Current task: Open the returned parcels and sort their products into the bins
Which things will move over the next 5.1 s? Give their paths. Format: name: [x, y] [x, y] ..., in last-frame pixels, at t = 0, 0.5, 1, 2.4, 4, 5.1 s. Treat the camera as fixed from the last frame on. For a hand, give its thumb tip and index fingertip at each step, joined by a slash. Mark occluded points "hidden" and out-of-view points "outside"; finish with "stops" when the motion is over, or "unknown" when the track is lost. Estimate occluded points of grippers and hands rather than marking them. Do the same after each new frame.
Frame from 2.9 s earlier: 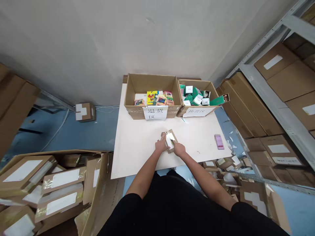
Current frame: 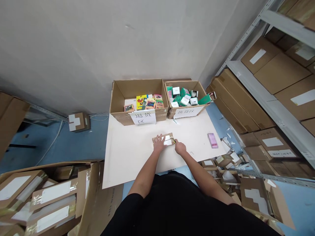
small cardboard parcel: [164, 140] [164, 141] [164, 143] [156, 142] [161, 144] [154, 143]
yellow and black utility knife: [175, 141] [176, 145] [172, 142] [169, 140] [172, 144] [163, 149]
left hand: [167, 146]/[165, 137] [167, 146]/[165, 137] [162, 151]/[159, 142] [160, 148]/[157, 141] [164, 149]/[162, 142] [151, 150]/[148, 146]
right hand: [177, 146]/[175, 141] [179, 150]/[178, 145] [167, 144]/[173, 141] [171, 144]/[169, 139] [174, 150]/[171, 142] [161, 144]/[161, 148]

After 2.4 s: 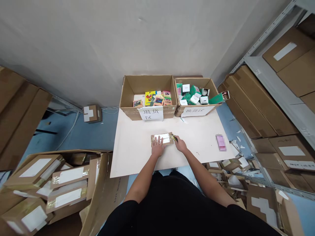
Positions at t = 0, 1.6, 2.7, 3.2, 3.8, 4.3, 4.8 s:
small cardboard parcel: [162, 139] [166, 141] [159, 140] [153, 140] [158, 141] stops
yellow and black utility knife: [175, 138] [177, 143] [168, 147] [161, 148] [160, 134] [159, 135] [161, 145]
left hand: [165, 145]/[163, 138] [169, 146]/[167, 140] [156, 146]/[154, 142] [146, 144]/[143, 139] [159, 149]/[157, 136] stops
right hand: [176, 142]/[174, 137] [179, 149]/[177, 140] [167, 142]/[166, 146] [160, 143]/[159, 145] [160, 137]/[161, 135] [159, 137]/[161, 135] [160, 152]/[162, 149]

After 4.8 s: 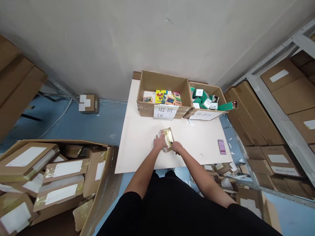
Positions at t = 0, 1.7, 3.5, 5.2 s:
small cardboard parcel: [167, 139] [169, 137] [174, 139] [182, 142]
yellow and black utility knife: [171, 144] [180, 139] [181, 142] [193, 142]
left hand: [168, 147]/[166, 134] [172, 142]/[169, 135] [168, 141]/[165, 134] [183, 146]/[179, 140]
right hand: [170, 150]/[172, 147] [182, 144]/[181, 141] [177, 143]/[180, 144] [195, 147]/[193, 143]

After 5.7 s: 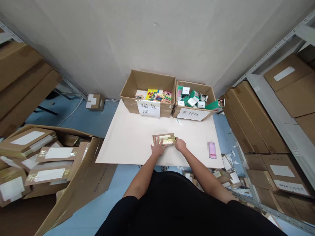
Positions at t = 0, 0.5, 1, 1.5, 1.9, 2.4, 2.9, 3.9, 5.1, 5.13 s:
yellow and black utility knife: [175, 140] [175, 144] [176, 144] [176, 143] [179, 140] [178, 140] [179, 142] [193, 145] stops
right hand: [176, 144]/[176, 141] [177, 150]/[176, 147] [174, 147]/[174, 143] [178, 149]/[177, 147] [179, 142]/[180, 141] [179, 141]/[179, 140] [177, 143]/[183, 146] [176, 148]/[174, 142] [166, 146]/[174, 136] [166, 146]/[174, 136]

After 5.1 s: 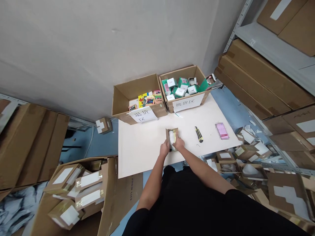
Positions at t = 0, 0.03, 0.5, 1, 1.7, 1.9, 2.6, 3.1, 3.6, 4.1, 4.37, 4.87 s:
small cardboard parcel: [172, 139] [172, 139] [176, 138] [176, 139] [175, 136] [175, 135] [175, 134] [174, 133] [156, 136] [149, 140] stops
green and white product box: hidden hidden [177, 140] [176, 140] [174, 138] [174, 136] [173, 134] [173, 133] [173, 130] [170, 134] stops
left hand: [168, 142]/[169, 142] [168, 142]/[169, 142] [168, 141]/[166, 136] [169, 143]/[171, 139] [173, 148]/[174, 149] [174, 146]/[175, 148] [174, 146]/[175, 147] [174, 146]/[173, 142] [155, 148]/[155, 148] [155, 145]/[156, 138] [172, 137]/[171, 128] [167, 129]/[165, 125]
right hand: [173, 144]/[177, 132] [173, 143]/[177, 132] [182, 141]/[182, 132] [181, 141]/[179, 135] [180, 145]/[173, 134] [180, 140]/[173, 131] [172, 133]/[173, 126] [173, 138]/[172, 131] [174, 131]/[172, 124] [173, 139]/[172, 127] [175, 138]/[173, 130] [171, 135]/[174, 127]

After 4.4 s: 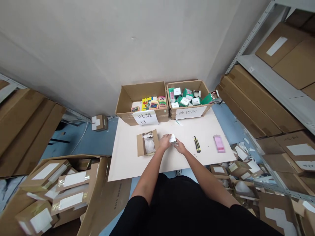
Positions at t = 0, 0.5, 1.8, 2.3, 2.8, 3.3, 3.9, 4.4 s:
pale green tumbler: hidden [171, 138] [175, 125] [173, 127] [168, 118] [172, 119] [171, 116] [171, 114]
left hand: [171, 143]/[172, 135] [167, 134]/[166, 131] [171, 145]/[169, 133] [179, 127]/[169, 112] [176, 119]/[165, 106] [177, 117]/[170, 104] [174, 111]/[162, 96] [172, 109]/[161, 96]
right hand: [174, 145]/[173, 137] [171, 141]/[174, 133] [174, 123]/[177, 117] [173, 119]/[174, 110] [168, 135]/[174, 107] [172, 133]/[178, 106] [170, 126]/[179, 104] [170, 126]/[178, 105]

